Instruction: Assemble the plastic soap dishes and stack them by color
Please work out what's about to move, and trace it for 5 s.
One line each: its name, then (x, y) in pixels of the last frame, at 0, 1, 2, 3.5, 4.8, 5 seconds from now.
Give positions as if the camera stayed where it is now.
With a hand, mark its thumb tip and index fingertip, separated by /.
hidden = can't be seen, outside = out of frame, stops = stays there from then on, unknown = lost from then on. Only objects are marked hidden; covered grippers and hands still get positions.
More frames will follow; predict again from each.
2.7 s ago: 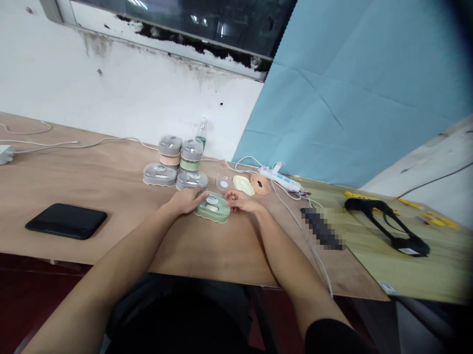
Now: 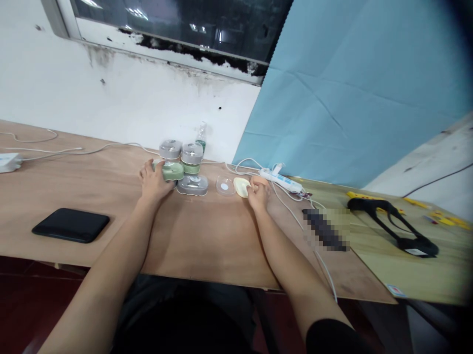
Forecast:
cream soap dish base: (242, 187) (243, 187) (242, 185) (211, 213) stops
peach slotted soap tray: (260, 183) (260, 183) (260, 183) (259, 185) (257, 184) (254, 172)
left hand: (172, 181)/(163, 162) (174, 172)/(162, 161) (210, 196)/(209, 197) (207, 206)/(209, 202) (210, 202)/(210, 198) (209, 197)/(210, 188)
right hand: (249, 186)/(253, 183) (247, 190)/(252, 189) (239, 191)/(243, 190) (254, 186)/(255, 185) (254, 188)/(254, 188) (258, 181)/(257, 180)

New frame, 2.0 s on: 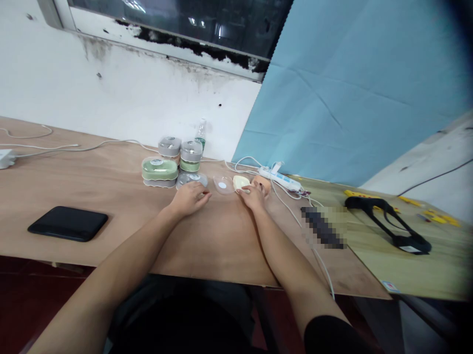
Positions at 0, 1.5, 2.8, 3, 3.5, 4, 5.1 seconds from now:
cream soap dish base: (242, 183) (211, 211) (208, 211) (208, 211) (208, 211) (208, 211) (206, 216)
peach slotted soap tray: (262, 184) (258, 183) (257, 182) (253, 170) (210, 189) (209, 203) (208, 206)
left hand: (210, 194)/(208, 195) (206, 204)/(209, 200) (210, 200)/(210, 196) (209, 195)/(209, 186) (202, 184)/(198, 174) (199, 192)/(195, 198) (201, 198)/(200, 202)
right hand: (238, 189)/(242, 188) (254, 184)/(254, 183) (254, 187)/(254, 186) (258, 179)/(257, 178) (230, 184)/(227, 187) (222, 195)/(228, 204) (219, 198)/(228, 205)

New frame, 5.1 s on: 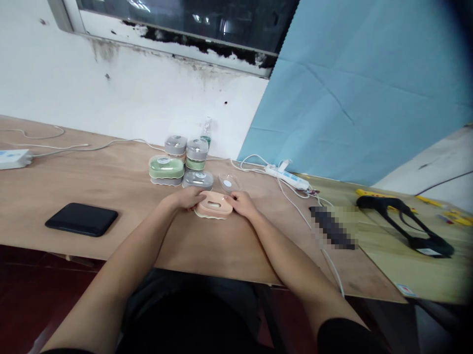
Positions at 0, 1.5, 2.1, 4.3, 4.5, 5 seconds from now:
clear plastic lid: (228, 183) (227, 175) (216, 189) (218, 195) (219, 191) (219, 188)
cream soap dish base: (212, 214) (213, 210) (213, 210) (218, 210) (219, 207) hidden
peach slotted soap tray: (214, 205) (213, 201) (213, 201) (217, 201) (218, 197) (213, 187)
left hand: (207, 196)/(206, 200) (208, 187)/(203, 169) (212, 190)/(205, 175) (211, 213)/(207, 190) (212, 208)/(208, 185) (213, 195)/(205, 170)
right hand: (225, 196)/(233, 204) (235, 187)/(239, 184) (232, 185)/(232, 198) (230, 188)/(233, 198) (233, 186)/(232, 196) (233, 186)/(228, 186)

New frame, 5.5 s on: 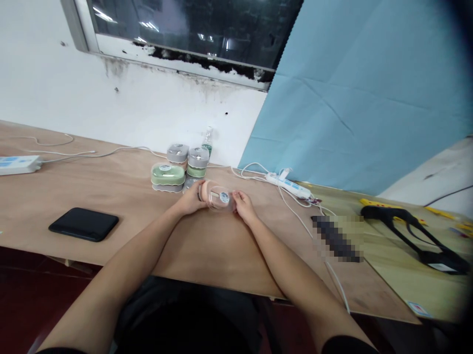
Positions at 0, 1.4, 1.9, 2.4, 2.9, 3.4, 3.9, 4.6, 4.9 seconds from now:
clear plastic lid: (221, 198) (226, 199) (225, 196) (213, 185) (201, 175) stops
peach slotted soap tray: (214, 196) (221, 202) (220, 200) (211, 190) (201, 180) stops
left hand: (213, 208)/(207, 182) (221, 212)/(216, 187) (221, 211)/(215, 183) unknown
right hand: (233, 191)/(229, 196) (234, 191)/(232, 199) (237, 189)/(232, 196) (227, 196)/(227, 192) (225, 199)/(225, 194) stops

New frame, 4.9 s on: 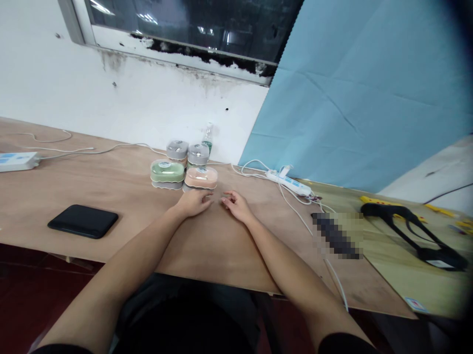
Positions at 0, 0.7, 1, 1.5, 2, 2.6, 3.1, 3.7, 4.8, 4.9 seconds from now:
clear plastic lid: (201, 174) (201, 174) (201, 174) (205, 175) (220, 186) (225, 205) (228, 193) (234, 172) (234, 182) (234, 182)
cream soap dish base: (200, 187) (200, 187) (200, 187) (200, 187) (200, 187) (200, 187) (200, 187) (200, 187) (225, 222) (225, 222)
peach slotted soap tray: (201, 179) (201, 179) (201, 179) (206, 179) (221, 194) (225, 212) stops
left hand: (212, 201)/(212, 194) (212, 209)/(211, 200) (211, 206)/(212, 197) (200, 190)/(203, 170) (214, 200)/(221, 188) (226, 224)/(231, 198) (222, 202)/(224, 183) (212, 187)/(214, 172) (222, 217)/(224, 202) (222, 216)/(223, 202)
right hand: (223, 199)/(223, 194) (222, 200)/(221, 197) (222, 200)/(221, 197) (221, 201)/(221, 197) (239, 188)/(242, 180) (230, 195)/(228, 196) (226, 209)/(239, 178) (231, 192)/(228, 183) (234, 195)/(237, 191) (234, 195)/(236, 191)

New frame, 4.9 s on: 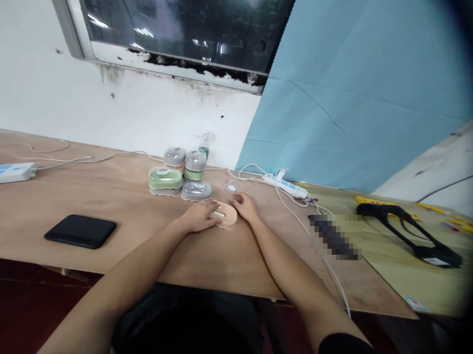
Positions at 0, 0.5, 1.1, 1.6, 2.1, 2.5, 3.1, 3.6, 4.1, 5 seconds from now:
cream soap dish base: (224, 227) (224, 227) (224, 227) (224, 228) (219, 221) (218, 214) (224, 219) (224, 218) (219, 219) (219, 216)
peach slotted soap tray: (222, 214) (221, 214) (221, 214) (222, 215) (219, 210) (219, 205) (253, 192) (253, 192) (248, 190) (246, 187)
left hand: (220, 222)/(221, 207) (221, 222)/(221, 208) (222, 226)/(221, 207) (221, 226)/(220, 208) (220, 225)/(216, 201) (221, 215)/(212, 188) (222, 232)/(221, 204) (223, 228)/(222, 209) (215, 202)/(213, 202) (213, 202)/(213, 199)
right hand: (232, 200)/(234, 195) (234, 195)/(237, 190) (228, 195)/(235, 184) (229, 197)/(233, 185) (231, 215)/(230, 198) (226, 216)/(225, 202) (268, 188)/(257, 196) (265, 193)/(261, 202) (250, 199)/(251, 196) (252, 195)/(256, 184)

